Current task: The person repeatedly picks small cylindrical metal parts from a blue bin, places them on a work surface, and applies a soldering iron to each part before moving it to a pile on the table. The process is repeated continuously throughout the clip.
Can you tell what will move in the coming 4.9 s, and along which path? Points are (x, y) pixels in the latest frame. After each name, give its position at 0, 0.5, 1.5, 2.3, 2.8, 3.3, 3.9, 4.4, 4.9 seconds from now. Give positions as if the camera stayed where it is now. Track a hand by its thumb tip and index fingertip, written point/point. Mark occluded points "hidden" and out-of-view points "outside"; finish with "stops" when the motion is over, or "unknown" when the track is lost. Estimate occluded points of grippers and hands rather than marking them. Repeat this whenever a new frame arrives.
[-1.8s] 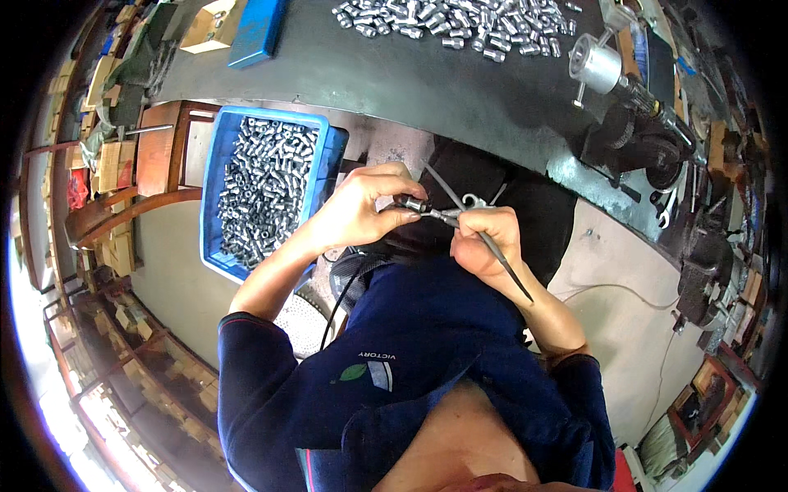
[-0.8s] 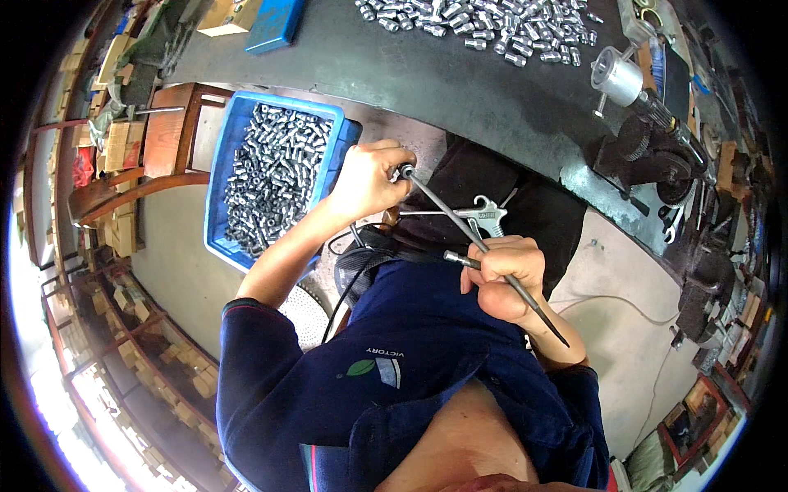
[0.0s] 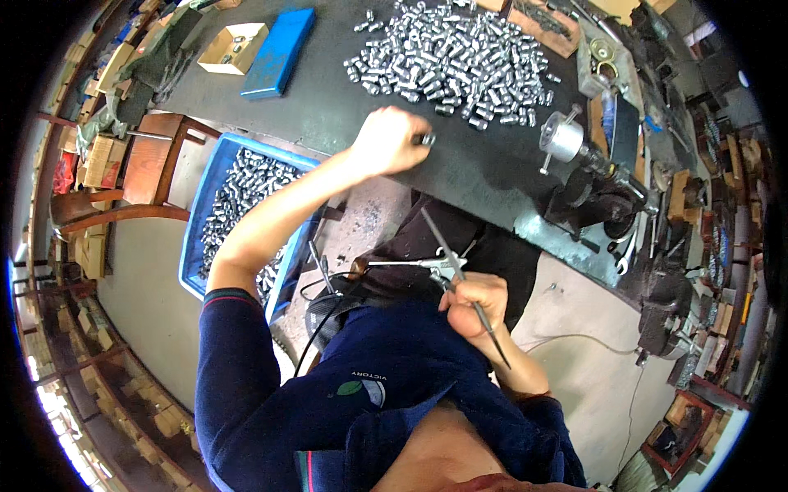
long thin metal file: (465, 285) (459, 285) (440, 280) (442, 282) (438, 283) (454, 277) (451, 276) (467, 274) (466, 273)
short metal plug gauge: (445, 283) (444, 287) (426, 282) (419, 279) (409, 270) (427, 266) (426, 266) (441, 267) (437, 270)
small cylindrical metal fitting: hidden hidden hidden (357, 230) (386, 259) (407, 254) (407, 255) (395, 242) (417, 262)
left hand: (421, 144)/(426, 130) (318, 110)/(319, 93) (251, 204)/(244, 205) (342, 220)/(356, 219) (397, 247)/(399, 260) (408, 250)/(408, 246) (412, 252)/(411, 247) (406, 254)/(410, 242) (417, 269)/(428, 257)
right hand: (451, 294)/(468, 306) (445, 300)/(464, 309) (425, 288)/(448, 305) (428, 289)/(448, 299) (418, 299)/(445, 294) (433, 289)/(454, 292) (430, 287)/(452, 290) (448, 284)/(467, 293) (446, 284)/(466, 292)

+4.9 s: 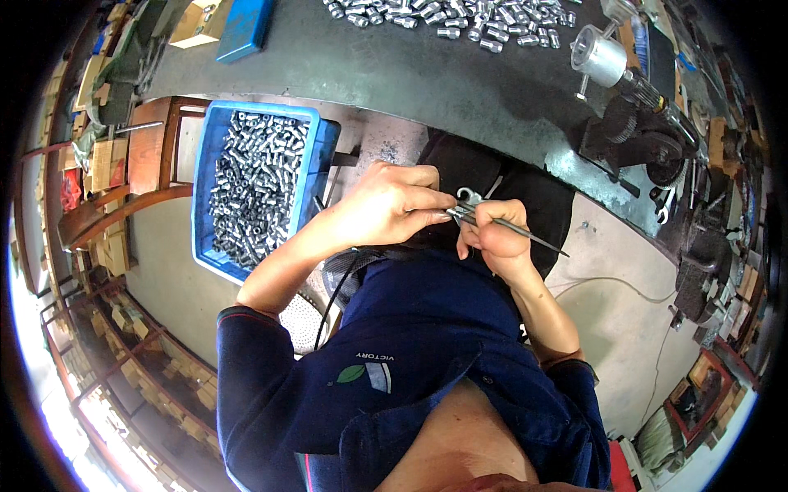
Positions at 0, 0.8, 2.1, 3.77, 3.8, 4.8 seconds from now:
long thin metal file: (495, 220) (499, 222) (474, 219) (467, 200) (482, 202) (519, 248)
short metal plug gauge: (462, 216) (465, 213) (443, 222) (437, 198) (452, 197) hidden
silver air blow gun: (469, 203) (469, 203) (469, 203) hidden hidden (468, 240)
small cylindrical metal fitting: (437, 209) (427, 190) (386, 167) (382, 150) (368, 144) (426, 204)
left hand: (438, 217)/(449, 202) (422, 171)/(430, 180) (388, 173)/(390, 156) (393, 155)/(390, 140) (385, 153)/(383, 141) (429, 200)/(426, 193)
right hand: (472, 234)/(495, 242) (482, 234)/(498, 244) (458, 241)/(481, 249) (449, 214)/(464, 225) (462, 217)/(478, 229) (504, 250)/(514, 265)

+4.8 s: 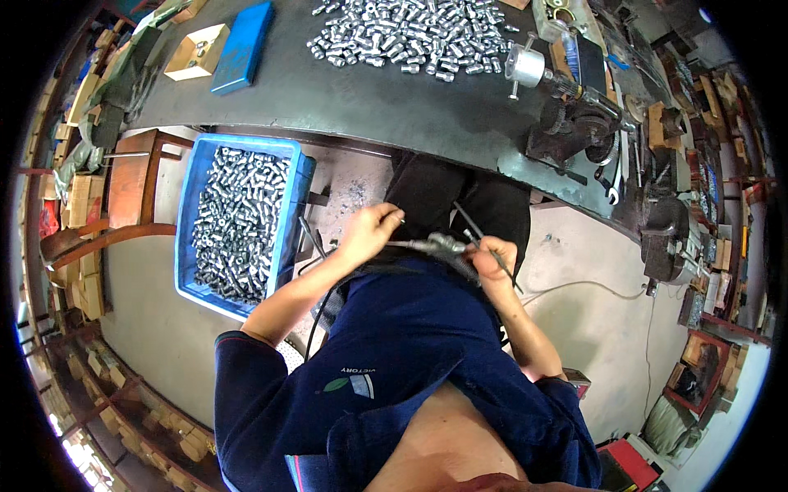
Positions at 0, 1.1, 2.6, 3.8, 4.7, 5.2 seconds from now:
long thin metal file: (488, 246) (480, 275) (463, 243) (476, 224) (475, 240) (460, 235)
short metal plug gauge: hidden hidden (436, 233) (451, 217) (459, 253) (432, 232)
silver air blow gun: (441, 246) (446, 282) (430, 233) stops
small cylindrical metal fitting: (400, 220) (375, 218) (395, 199) (431, 205) (392, 173) (390, 180)
left hand: (403, 216)/(400, 211) (374, 205)/(376, 214) (385, 185)/(396, 186) (441, 200)/(442, 202) (393, 177)/(397, 163) (390, 185)/(393, 168)
right hand: (475, 248)/(485, 265) (464, 286)/(479, 291) (435, 264)/(462, 264) (451, 235)/(479, 246) (471, 273)/(497, 272) (449, 249)/(472, 249)

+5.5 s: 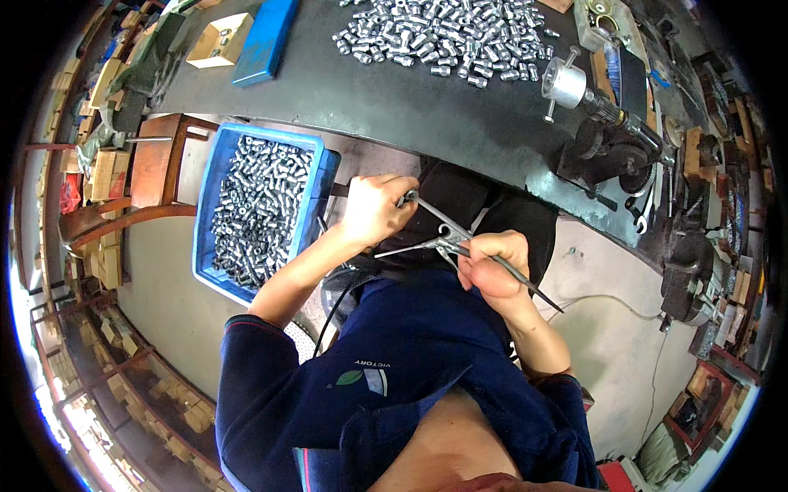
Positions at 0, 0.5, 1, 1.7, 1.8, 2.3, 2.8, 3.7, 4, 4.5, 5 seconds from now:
long thin metal file: (488, 251) (480, 242) (464, 237) (469, 240) (468, 242) (468, 241) (482, 250) (474, 248) (475, 248) (475, 250) (464, 235)
short metal plug gauge: (454, 247) (456, 244) (445, 237) (447, 240) (445, 241) (444, 238) (461, 247) (457, 248) (457, 246) (457, 248) (434, 227)
small cylindrical metal fitting: (410, 197) (361, 152) outside hidden hidden outside (430, 91) hidden hidden hidden hidden
small cylindrical metal fitting: hidden hidden hidden hidden hidden hidden hidden hidden hidden (272, 170) (396, 197)
left hand: (411, 204)/(414, 187) (368, 157)/(363, 146) outside unknown
right hand: (467, 266)/(489, 276) (464, 254)/(488, 268) (455, 250)/(468, 264) (457, 252)/(469, 267) (455, 252)/(467, 267) (457, 251)/(468, 265) (467, 261)/(482, 276) (471, 257)/(483, 273) (468, 258)/(481, 271) (469, 255)/(482, 272) (442, 248)/(475, 252)

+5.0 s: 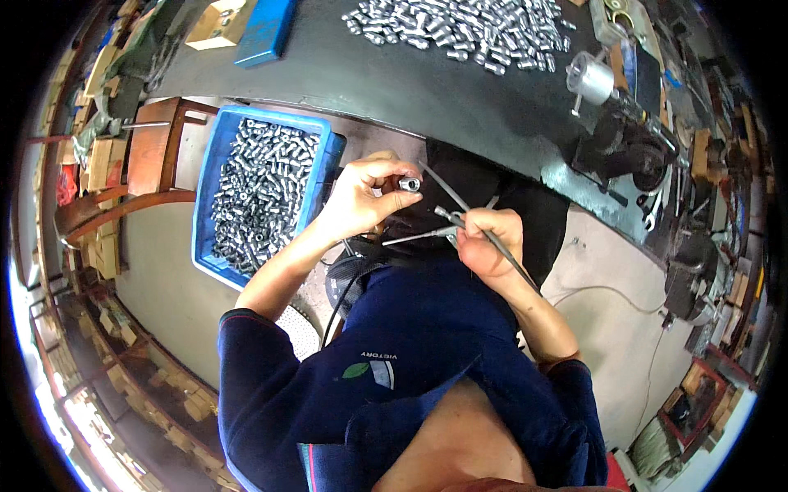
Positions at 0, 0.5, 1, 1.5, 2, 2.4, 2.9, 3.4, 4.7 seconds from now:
long thin metal file: (480, 226) (480, 228) (496, 229) (487, 254) (488, 228) (488, 238) (495, 215) (509, 229) (483, 234)
short metal plug gauge: (449, 216) (450, 216) (471, 222) (456, 257) (458, 228) (456, 238) (473, 214) (490, 227) (465, 236)
small cylindrical metal fitting: (410, 184) (428, 209) (421, 187) (410, 180) (403, 165) (405, 162) (400, 131) (396, 47) hidden
left hand: (415, 201)/(415, 182) (426, 219)/(442, 203) (427, 199)/(428, 188) (406, 184)/(414, 169) (407, 174)/(408, 158) (407, 170)/(409, 154) (402, 133)/(406, 119) (390, 57)/(392, 39) (293, 161)/(300, 160)
right hand: (457, 239)/(490, 244) (454, 241)/(482, 240) (481, 245)/(500, 253) (474, 267)/(501, 274) (471, 246)/(495, 254) (476, 260)/(503, 261) (481, 227)/(504, 242) (496, 240)/(513, 259) (468, 251)/(493, 262)

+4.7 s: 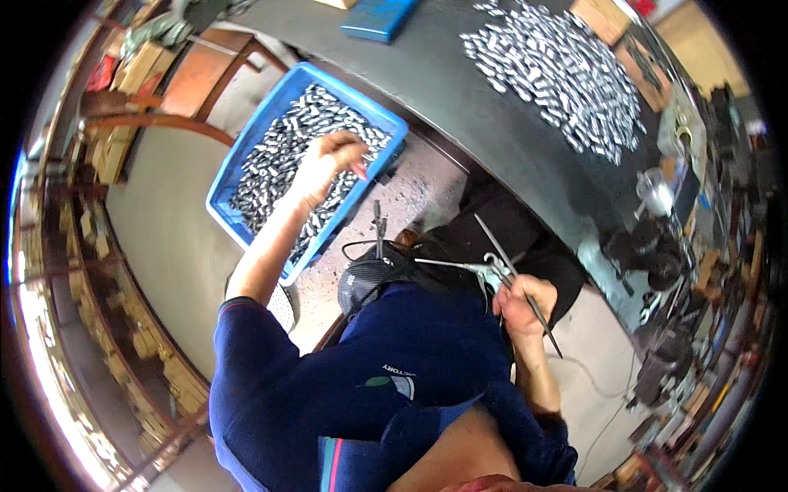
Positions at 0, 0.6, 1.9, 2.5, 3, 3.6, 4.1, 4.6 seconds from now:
long thin metal file: (520, 283) (522, 278) (515, 306) (539, 290) (541, 292) (527, 278) (523, 283) (519, 287)
short metal plug gauge: (504, 279) (500, 260) (489, 300) (522, 284) (529, 288) (514, 274) (509, 278) (503, 279)
small cylindrical metal fitting: (362, 157) (477, 236) (462, 220) (478, 129) (473, 90) hidden hidden hidden
left hand: (361, 148)/(365, 150) (478, 215)/(475, 243) (459, 225)/(469, 213) (478, 135)/(488, 123) (477, 97)/(472, 79) (268, 172)/(261, 162) (271, 164)/(263, 161) (284, 163)/(279, 161)
right hand: (504, 293)/(519, 309) (505, 285)/(522, 291) (502, 313)/(522, 323) (525, 298)/(538, 313) (524, 299)/(535, 318) (519, 293)/(527, 305) (516, 295)/(525, 308) (505, 294)/(519, 310)

